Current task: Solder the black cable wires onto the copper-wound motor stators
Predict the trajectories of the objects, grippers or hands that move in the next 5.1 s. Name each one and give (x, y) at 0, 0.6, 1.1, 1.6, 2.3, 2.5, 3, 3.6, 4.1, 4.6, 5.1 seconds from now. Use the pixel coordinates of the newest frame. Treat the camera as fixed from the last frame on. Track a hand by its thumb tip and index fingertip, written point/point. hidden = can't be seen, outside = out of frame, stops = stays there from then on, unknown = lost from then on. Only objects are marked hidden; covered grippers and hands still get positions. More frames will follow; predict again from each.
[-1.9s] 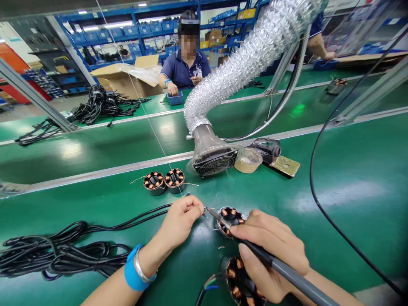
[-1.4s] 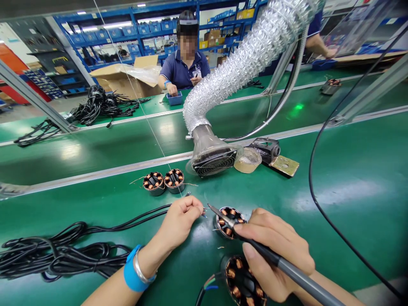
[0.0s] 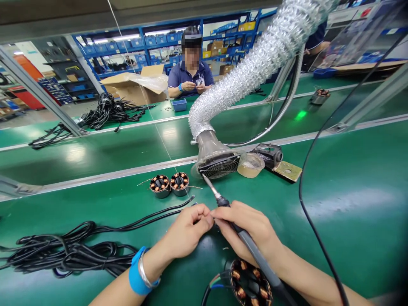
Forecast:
soldering iron: (242, 234) (252, 233) (250, 236) (311, 246) (300, 244) (302, 258) (302, 275) (312, 273) (298, 251) (260, 247) (254, 253)
bundled black cable: (67, 252) (68, 250) (80, 249) (81, 250) (83, 248) (83, 248) (83, 248) (82, 249) (81, 251) (79, 253) (84, 249)
left hand: (216, 216)/(210, 226) (215, 216)/(207, 223) (213, 218)/(206, 226) (213, 219)/(209, 230) (213, 220)/(210, 231) (213, 219)/(210, 231) (214, 220)/(210, 232) (215, 218)/(211, 231) (214, 220)/(210, 231) (219, 222)/(215, 233) (219, 219)/(210, 232)
right hand: (222, 218)/(212, 216) (232, 221)/(222, 213) (230, 217)/(222, 214) (282, 237)/(268, 219) (270, 237)/(261, 229) (274, 250)/(261, 240) (276, 263)/(264, 251) (281, 261)/(270, 244) (264, 228)/(268, 215) (241, 227)/(232, 230) (236, 232)/(226, 232)

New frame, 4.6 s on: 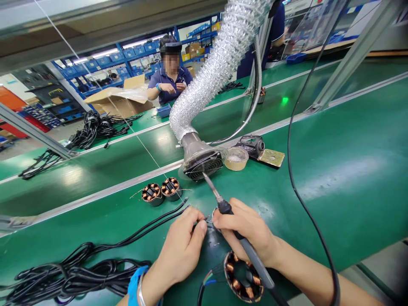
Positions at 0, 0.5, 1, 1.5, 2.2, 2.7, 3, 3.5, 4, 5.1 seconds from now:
soldering iron: (241, 238) (237, 244) (246, 238) (243, 236) (290, 230) (283, 232) (285, 240) (291, 260) (291, 255) (299, 248)
copper-wound motor stator: (218, 219) (220, 220) (222, 221) (220, 211) (226, 213) stops
bundled black cable: (69, 275) (74, 271) (64, 277) (67, 275) (73, 273) (75, 271) (76, 271) (76, 270) stops
right hand: (225, 222)/(214, 227) (221, 227)/(210, 229) (223, 240)/(219, 227) (223, 222)/(216, 216) (263, 228)/(252, 222) (255, 231)/(246, 225) (260, 239)/(247, 231) (264, 255)/(247, 243) (264, 251)/(249, 239) (271, 242)/(256, 230)

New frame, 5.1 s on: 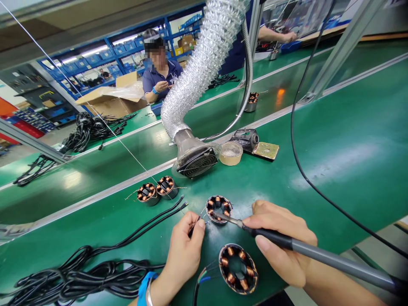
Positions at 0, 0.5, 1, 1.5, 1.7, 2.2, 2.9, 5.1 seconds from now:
soldering iron: (287, 242) (272, 176) (241, 217) (232, 220) (231, 220) (231, 219) (231, 219) (189, 264)
copper-wound motor stator: (219, 210) (219, 210) (217, 209) (211, 206) (210, 206) (211, 207) (209, 207) (170, 259)
copper-wound motor stator: (238, 269) (238, 269) (238, 269) (238, 269) (238, 269) (238, 269) (238, 269) (204, 287)
bundled black cable: (67, 276) (65, 281) (65, 281) (70, 267) (74, 264) (73, 265) (66, 274) outside
bundled black cable: (97, 281) (97, 281) (97, 281) (97, 281) (97, 281) (97, 281) (97, 281) outside
left hand: (202, 219)/(201, 233) (201, 219)/(200, 233) (196, 213)/(198, 228) (202, 216)/(201, 225) (201, 214)/(203, 228) (198, 210)/(195, 221) (198, 211)/(199, 225) outside
right hand: (261, 237)/(245, 227) (253, 168)/(249, 157) (220, 215)/(219, 211) (214, 219)/(210, 216) (212, 219)/(208, 215) (213, 219)/(208, 214) (214, 213)/(207, 209) (172, 270)/(179, 273)

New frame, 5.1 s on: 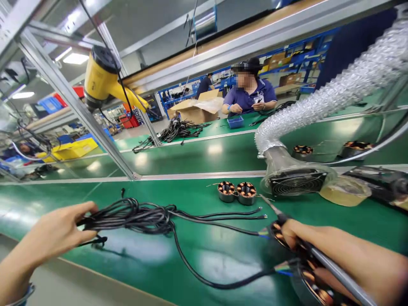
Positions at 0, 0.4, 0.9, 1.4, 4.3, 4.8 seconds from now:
soldering iron: (312, 251) (216, 153) (225, 138) (228, 133) outside outside
copper-wound motor stator: (284, 238) (214, 155) (223, 149) (222, 143) stops
copper-wound motor stator: (314, 286) (216, 163) (224, 154) (226, 146) stops
bundled black cable: (134, 214) (160, 135) (180, 148) stops
bundled black cable: (142, 223) (163, 139) (178, 151) stops
left hand: (92, 227)/(95, 216) (141, 142)/(136, 138) (161, 168)/(157, 168) (162, 164)/(165, 174) unknown
right hand: (288, 246)/(296, 253) (212, 155)/(209, 146) (216, 147)/(218, 143) (225, 143)/(225, 136) outside outside

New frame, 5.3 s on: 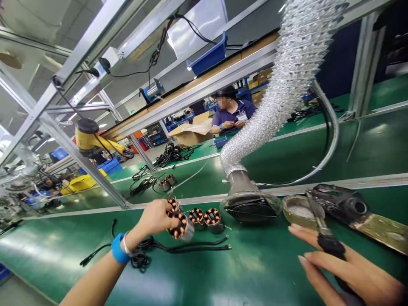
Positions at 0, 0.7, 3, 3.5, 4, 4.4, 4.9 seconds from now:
soldering iron: (360, 281) outside (315, 303) outside outside outside outside
copper-wound motor stator: (181, 227) (282, 285) outside outside outside (291, 303) outside
copper-wound motor stator: (173, 209) (252, 252) (247, 243) stops
bundled black cable: (140, 258) (140, 258) (140, 258) (133, 254) (108, 265) (161, 278) (155, 282)
thin solder wire: hidden hidden (202, 167) (192, 193) (195, 184) (199, 173) (206, 164)
left hand: (177, 219)/(169, 221) (246, 269)/(250, 250) outside (202, 257)/(200, 257) (148, 253)/(147, 255) outside (257, 280)/outside

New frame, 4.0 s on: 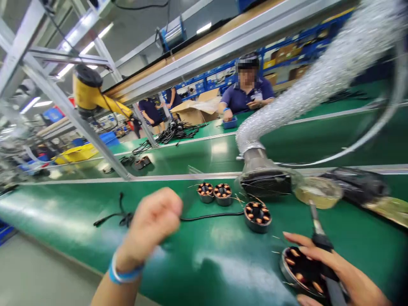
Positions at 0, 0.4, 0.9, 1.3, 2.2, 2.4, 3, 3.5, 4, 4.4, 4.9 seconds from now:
soldering iron: (341, 277) (351, 287) (362, 302) (350, 289) (297, 261) (318, 259) (321, 259) outside (400, 292) (399, 291) (382, 299)
bundled black cable: (127, 221) (176, 236) (180, 237) (175, 234) (168, 232) (166, 231) (173, 228) (179, 229) stops
thin solder wire: (214, 154) (225, 141) (237, 129) (223, 144) (222, 147) (198, 148) (216, 144) (217, 149) stops
left hand: (177, 211)/(172, 214) (255, 263)/(247, 264) (286, 241)/(281, 263) (286, 251)/(283, 262) (276, 250)/(281, 261) (270, 242)/(263, 249) (269, 229)/(261, 236) (263, 226)/(259, 235) stops

